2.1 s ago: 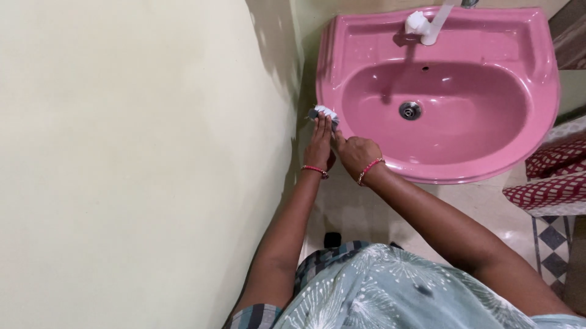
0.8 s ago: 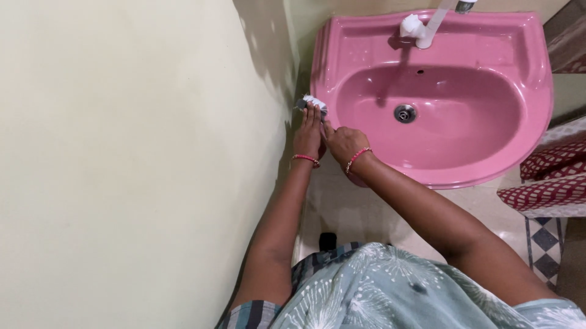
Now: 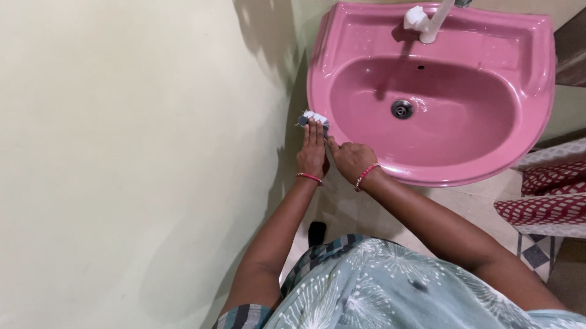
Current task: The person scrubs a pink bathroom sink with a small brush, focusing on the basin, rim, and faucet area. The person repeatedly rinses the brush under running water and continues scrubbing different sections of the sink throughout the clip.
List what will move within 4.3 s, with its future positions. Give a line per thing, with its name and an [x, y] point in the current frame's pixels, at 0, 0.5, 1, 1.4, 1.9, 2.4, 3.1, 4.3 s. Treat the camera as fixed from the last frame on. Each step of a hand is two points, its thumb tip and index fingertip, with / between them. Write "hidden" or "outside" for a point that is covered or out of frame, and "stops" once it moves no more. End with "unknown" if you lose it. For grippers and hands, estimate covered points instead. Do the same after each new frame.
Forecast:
gray scrub brush with white bristles: [321, 128] [321, 132] [324, 132] [323, 129] [325, 131] [326, 125] [343, 130] [326, 130]
left hand: [320, 142]/[317, 120] [318, 152]/[317, 126] [320, 151]/[320, 126] [320, 148]/[319, 122] [324, 146]/[321, 122] [321, 144]/[321, 117] [348, 145]/[339, 123] [321, 147]/[323, 124]
right hand: [343, 154]/[333, 137] [341, 158]/[333, 142] [346, 159]/[335, 141] [344, 153]/[333, 136] [343, 154]/[338, 141] [348, 153]/[340, 135] [368, 158]/[362, 137] [345, 156]/[339, 139]

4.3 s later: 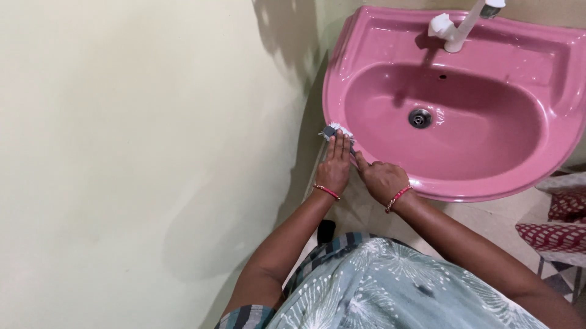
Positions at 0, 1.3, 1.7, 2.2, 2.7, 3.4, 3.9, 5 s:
gray scrub brush with white bristles: [347, 143] [325, 106] [327, 104] [333, 121] [344, 116] [361, 145] [382, 168] [376, 176]
left hand: [341, 159]/[344, 137] [324, 120]/[325, 96] [323, 120]/[326, 96] [332, 136]/[335, 114] [342, 128]/[345, 110] [358, 155]/[363, 137] [375, 184]/[385, 166] [365, 190]/[376, 169]
right hand: [364, 170]/[359, 153] [332, 142]/[336, 117] [328, 140]/[334, 115] [341, 151]/[344, 129] [354, 149]/[354, 124] [357, 176]/[372, 157] [400, 215]/[393, 186] [382, 216]/[379, 190]

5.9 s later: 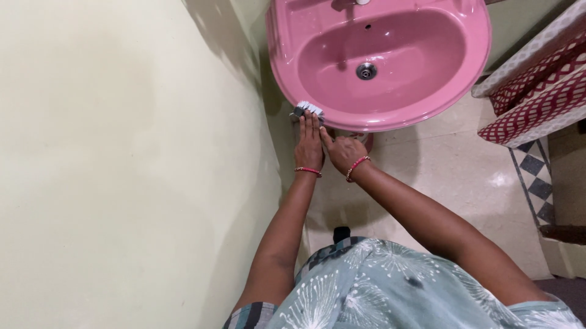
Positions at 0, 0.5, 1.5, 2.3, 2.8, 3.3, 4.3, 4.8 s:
gray scrub brush with white bristles: [317, 119] [372, 137] [391, 130] [340, 121] [326, 112] [394, 127] [419, 129] [419, 135]
left hand: [316, 134]/[313, 112] [368, 155]/[373, 132] [383, 148]/[392, 127] [340, 136]/[342, 116] [327, 128]/[328, 107] [386, 144]/[396, 122] [412, 148]/[422, 128] [413, 155]/[424, 133]
right hand: [335, 146]/[323, 126] [394, 177]/[382, 149] [410, 169]/[399, 143] [352, 153]/[353, 134] [338, 145]/[338, 121] [418, 160]/[404, 138] [429, 176]/[426, 145] [426, 183]/[426, 151]

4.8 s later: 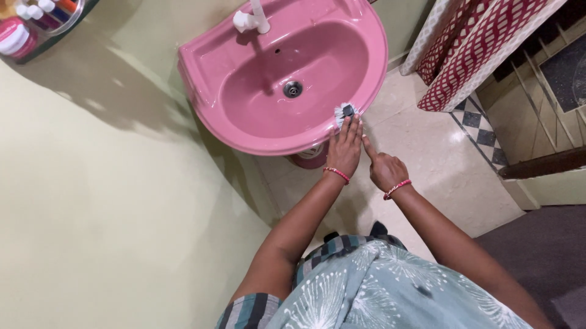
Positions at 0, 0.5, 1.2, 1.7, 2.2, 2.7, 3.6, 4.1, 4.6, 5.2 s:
gray scrub brush with white bristles: [355, 123] [362, 120] [373, 88] [339, 130] [356, 118] [356, 119] [371, 69] [373, 41] [368, 72] [347, 126]
left hand: [357, 143]/[359, 120] [363, 141]/[367, 120] [373, 109]/[378, 87] [334, 153]/[340, 128] [347, 143]/[361, 117] [348, 143]/[360, 118] [364, 99]/[372, 69] [372, 65]/[376, 39] [363, 97]/[371, 70] [346, 147]/[352, 126]
right hand: [376, 165]/[366, 136] [382, 163]/[372, 135] [401, 126]/[385, 100] [362, 166]/[348, 140] [371, 150]/[364, 130] [375, 152]/[365, 131] [393, 102]/[381, 78] [400, 74]/[383, 50] [393, 108]/[377, 83] [361, 171]/[355, 141]

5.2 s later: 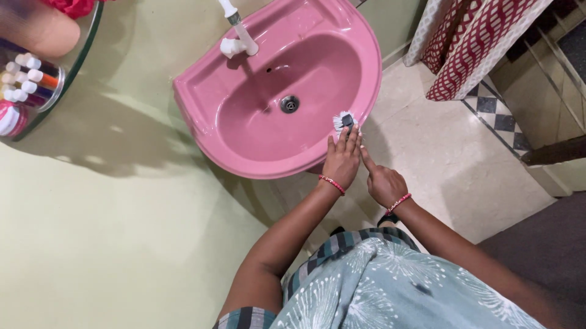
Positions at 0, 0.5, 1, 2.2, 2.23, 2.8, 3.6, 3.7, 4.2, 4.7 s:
gray scrub brush with white bristles: [353, 133] [369, 121] [372, 113] [383, 41] [382, 37] [367, 33] [367, 72] [367, 79] [373, 91] [363, 54]
left hand: [355, 154]/[359, 132] [370, 140]/[373, 119] [373, 132]/[377, 112] [383, 61]/[386, 41] [381, 59]/[385, 38] [368, 55]/[368, 33] [366, 98]/[366, 73] [368, 101]/[368, 79] [372, 107]/[367, 80] [370, 77]/[358, 47]
right hand: [373, 177]/[364, 147] [383, 161]/[378, 133] [392, 155]/[382, 127] [414, 75]/[394, 51] [413, 72]/[393, 49] [389, 61]/[379, 40] [384, 105]/[377, 79] [387, 115]/[378, 90] [390, 127]/[388, 100] [380, 84]/[377, 65]

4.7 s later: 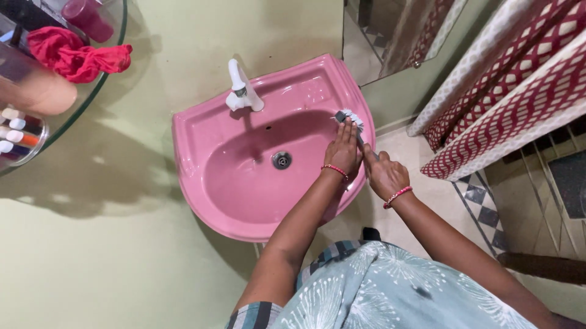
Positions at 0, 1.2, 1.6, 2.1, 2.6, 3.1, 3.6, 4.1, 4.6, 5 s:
gray scrub brush with white bristles: [355, 132] [348, 93] [338, 70] [335, 68] [345, 53] [346, 57] [344, 59] [345, 63] [353, 75] [356, 87]
left hand: [361, 151]/[352, 123] [354, 117]/[347, 89] [337, 89]/[335, 67] [336, 87]/[330, 68] [341, 76]/[342, 53] [341, 73]/[344, 53] [341, 77]/[342, 58] [341, 86]/[343, 63] [352, 91]/[352, 74] [354, 99]/[352, 87]
right hand: [367, 162]/[366, 144] [367, 127]/[363, 108] [362, 96]/[352, 80] [356, 100]/[348, 80] [367, 83]/[359, 66] [370, 82]/[363, 66] [367, 78]/[363, 73] [373, 83]/[364, 76] [383, 96]/[372, 86] [386, 109]/[374, 95]

